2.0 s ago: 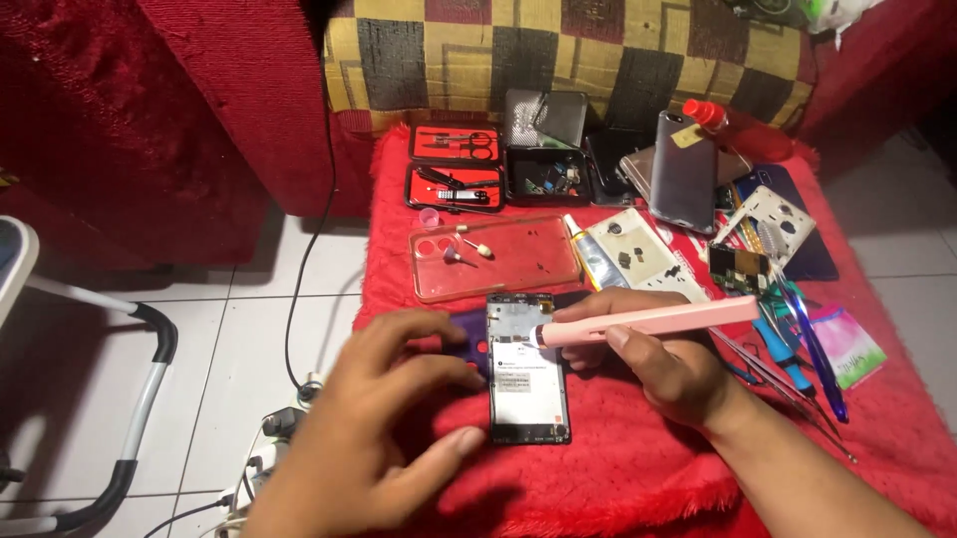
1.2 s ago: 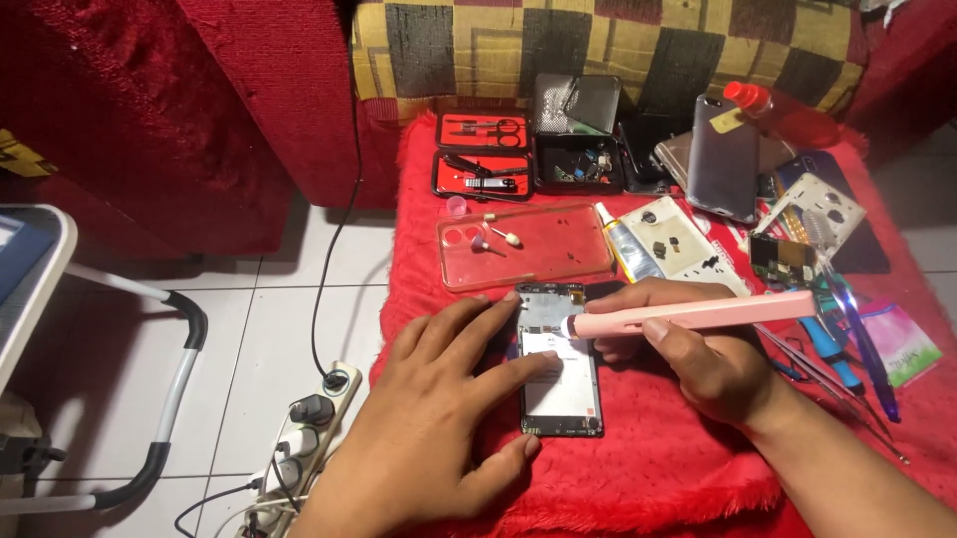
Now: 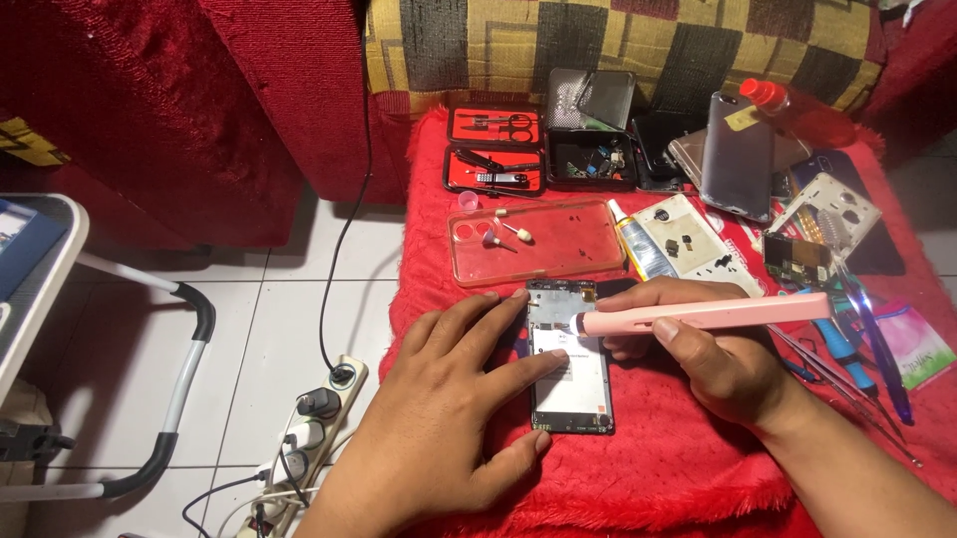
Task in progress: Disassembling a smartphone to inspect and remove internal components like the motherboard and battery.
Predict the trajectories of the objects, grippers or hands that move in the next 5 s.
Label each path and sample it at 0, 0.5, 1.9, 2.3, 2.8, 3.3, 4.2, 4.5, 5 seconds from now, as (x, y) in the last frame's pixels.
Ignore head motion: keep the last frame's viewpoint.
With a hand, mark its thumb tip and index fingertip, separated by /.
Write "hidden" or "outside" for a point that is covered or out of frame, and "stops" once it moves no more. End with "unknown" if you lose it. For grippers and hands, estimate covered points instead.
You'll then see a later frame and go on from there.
pink pen-shaped rotary tool: (703, 314) (700, 315) (705, 312) (685, 310) (680, 306) stops
right hand: (664, 331)/(604, 314) (662, 333)/(603, 315) (666, 329)/(607, 313) (642, 317)/(588, 298) (637, 309)/(586, 290) stops

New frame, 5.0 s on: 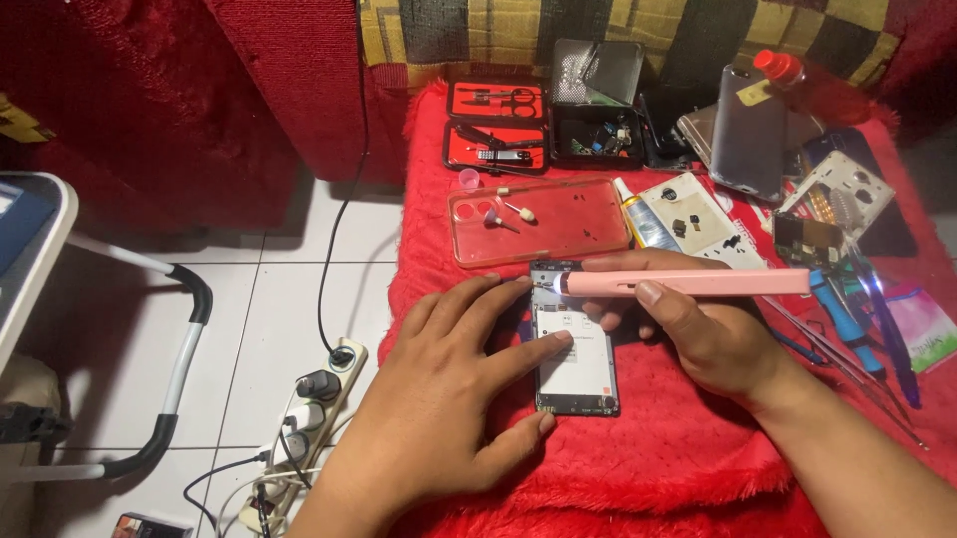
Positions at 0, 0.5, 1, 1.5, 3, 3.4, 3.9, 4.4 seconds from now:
opened smartphone with white label: (573, 339) (573, 337) (573, 339) (575, 340) (556, 358) stops
pink pen-shaped rotary tool: (685, 282) (681, 279) (731, 262) (764, 274) (659, 365) (658, 344) (626, 299) (593, 344)
left hand: (543, 422)/(561, 339) (544, 421)/(562, 339) (546, 421)/(559, 334) (547, 422)/(562, 336) (555, 451)/(509, 270) (590, 488)/(544, 260) (583, 459)/(512, 254) (584, 448)/(488, 243)
right hand: (644, 285)/(589, 268) (643, 284)/(587, 267) (671, 265)/(639, 265) (711, 283)/(658, 275) (614, 363)/(599, 307) (616, 338)/(597, 289) (572, 328)/(593, 246) (576, 331)/(571, 284)

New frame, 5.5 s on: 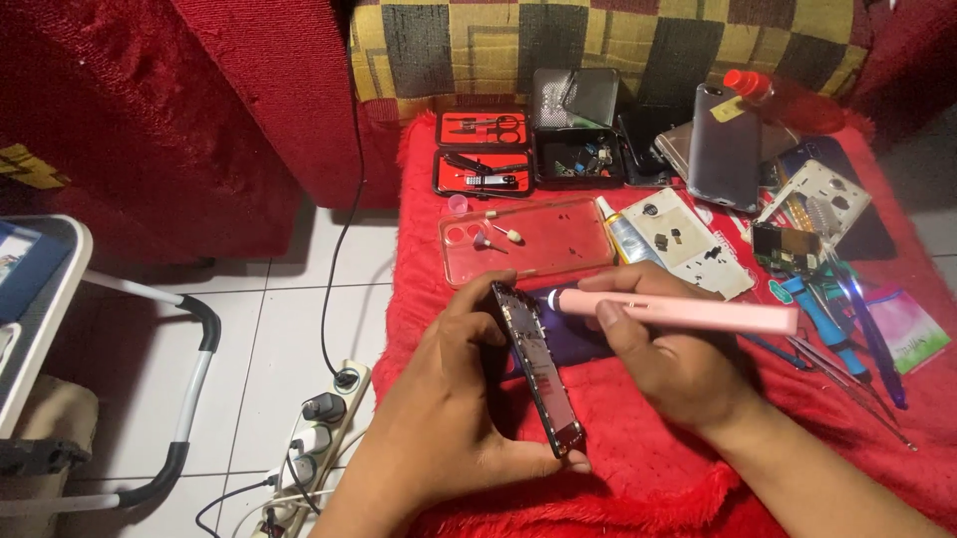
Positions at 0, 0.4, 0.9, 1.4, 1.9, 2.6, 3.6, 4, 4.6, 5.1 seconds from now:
pink pen-shaped rotary tool: (673, 311) (656, 330) (649, 326) (651, 326) (651, 329) (655, 326) (660, 327) (662, 326) (678, 321) (679, 320)
right hand: (609, 316)/(585, 290) (590, 329)/(575, 299) (583, 331)/(569, 303) (586, 330)/(573, 302) (585, 331)/(572, 304) (585, 330)/(574, 303) (590, 331)/(579, 307) (590, 332)/(581, 309) (605, 331)/(591, 319) (604, 330)/(597, 321)

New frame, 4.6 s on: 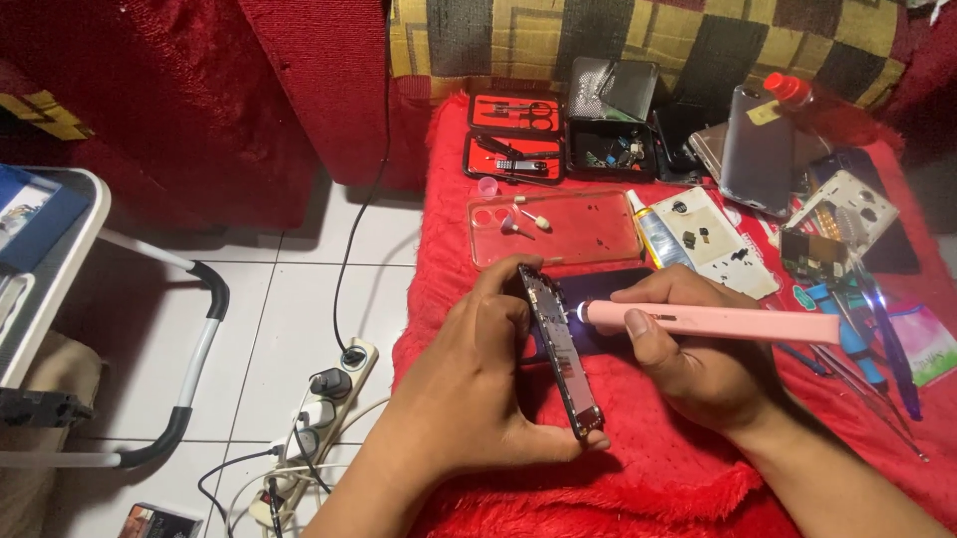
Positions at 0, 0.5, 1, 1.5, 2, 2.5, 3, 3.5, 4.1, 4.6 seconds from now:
opened smartphone with white label: (559, 350) (557, 340) (558, 341) (562, 341) (589, 360) (599, 379) (719, 410) (823, 389) (896, 448) (896, 448)
pink pen-shaped rotary tool: (709, 321) (709, 321) (715, 318) (769, 308) (887, 263) (916, 264) outside outside (723, 366) (689, 329)
toothbrush with blue-purple handle: (890, 341) (890, 341) (890, 341) (890, 341) (890, 341) (890, 341) (890, 341) (890, 341) (879, 288) (868, 234)
left hand: (594, 444)/(525, 320) (596, 439)/(526, 319) (592, 439)/(528, 314) (592, 440)/(527, 311) (598, 465)/(525, 299) (583, 490)/(539, 296) (621, 496)/(692, 339) (760, 405)/(706, 270) (745, 195)/(766, 253) (712, 221)/(709, 192)
right hand: (633, 326)/(618, 314) (632, 325)/(623, 316) (643, 323)/(626, 310) (704, 292)/(673, 259) (877, 258)/(843, 249) (865, 265)/(860, 245) (946, 294)/(931, 271) outside (860, 317)/(889, 282) (942, 268)/(916, 222)

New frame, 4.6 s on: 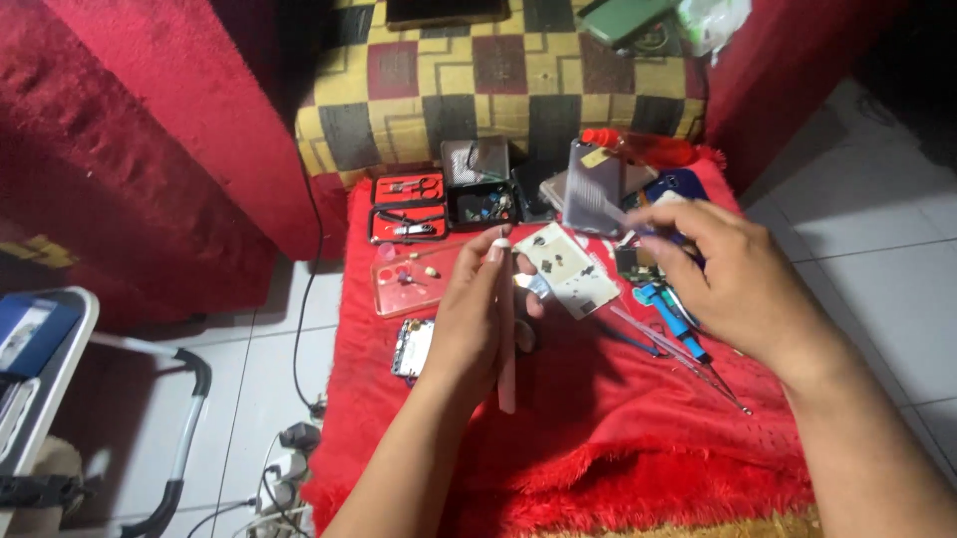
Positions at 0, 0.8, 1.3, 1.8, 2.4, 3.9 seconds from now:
pink pen-shaped rotary tool: (505, 326) (506, 347) (495, 332) (493, 335) (501, 317) (563, 314)
toothbrush with blue-purple handle: (665, 232) (598, 271) (604, 264) (598, 265) (590, 248) (592, 285)
left hand: (493, 250)/(505, 229) (520, 271)/(535, 260) (504, 259)/(518, 246) (505, 259)/(519, 253) (460, 231)/(480, 225) (424, 297)/(420, 293)
right hand: (655, 252)/(634, 225) (616, 274)/(614, 268) (609, 264)/(603, 264) (603, 268)/(596, 267) (587, 274)/(582, 304) (582, 322)/(610, 321)

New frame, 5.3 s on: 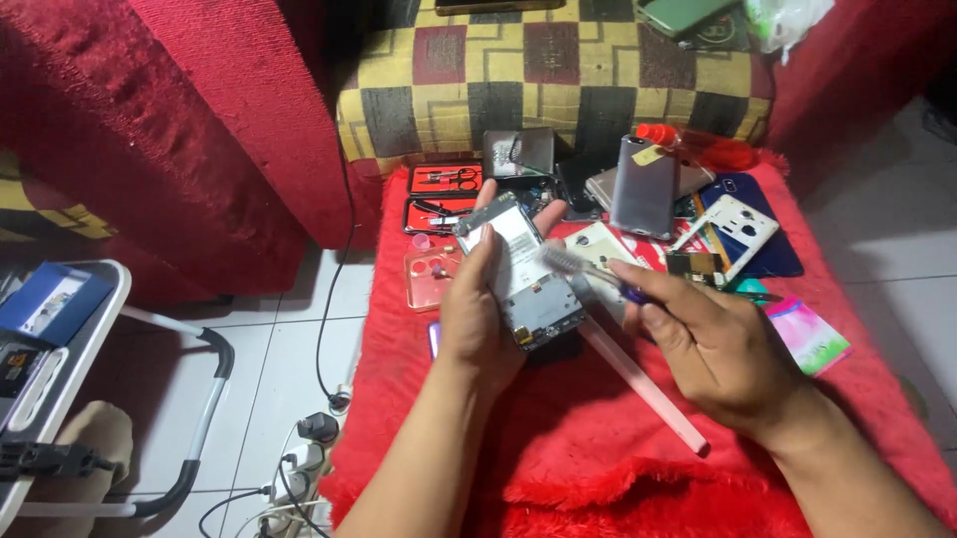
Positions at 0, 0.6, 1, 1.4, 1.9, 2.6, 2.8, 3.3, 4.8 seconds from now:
opened smartphone with white label: (519, 271) (455, 271) (472, 275) (463, 278) (469, 278) (536, 322) (540, 320) (490, 342) (490, 342)
pink pen-shaped rotary tool: (632, 375) (632, 375) (632, 375) (632, 375) (632, 375) (632, 375) (632, 375) (645, 380) (580, 336)
toothbrush with blue-purple handle: (622, 288) (540, 326) (577, 309) (573, 314) (643, 312) (762, 263) (746, 289) (752, 296) (683, 290)
left hand: (484, 228)/(489, 179) (347, 295)/(428, 200) (354, 288)/(448, 196) (349, 289)/(441, 208) (359, 268)/(453, 202) (531, 332)/(536, 280) (530, 329)/(545, 286) (595, 348)/(627, 327) (600, 273)/(618, 294)
right hand: (649, 317)/(621, 267) (578, 377)/(542, 326) (607, 354)/(575, 311) (607, 343)/(580, 307) (636, 306)/(622, 264) (783, 294)/(789, 270) (756, 313)/(769, 300) (754, 320)/(782, 322) (691, 298)/(671, 264)

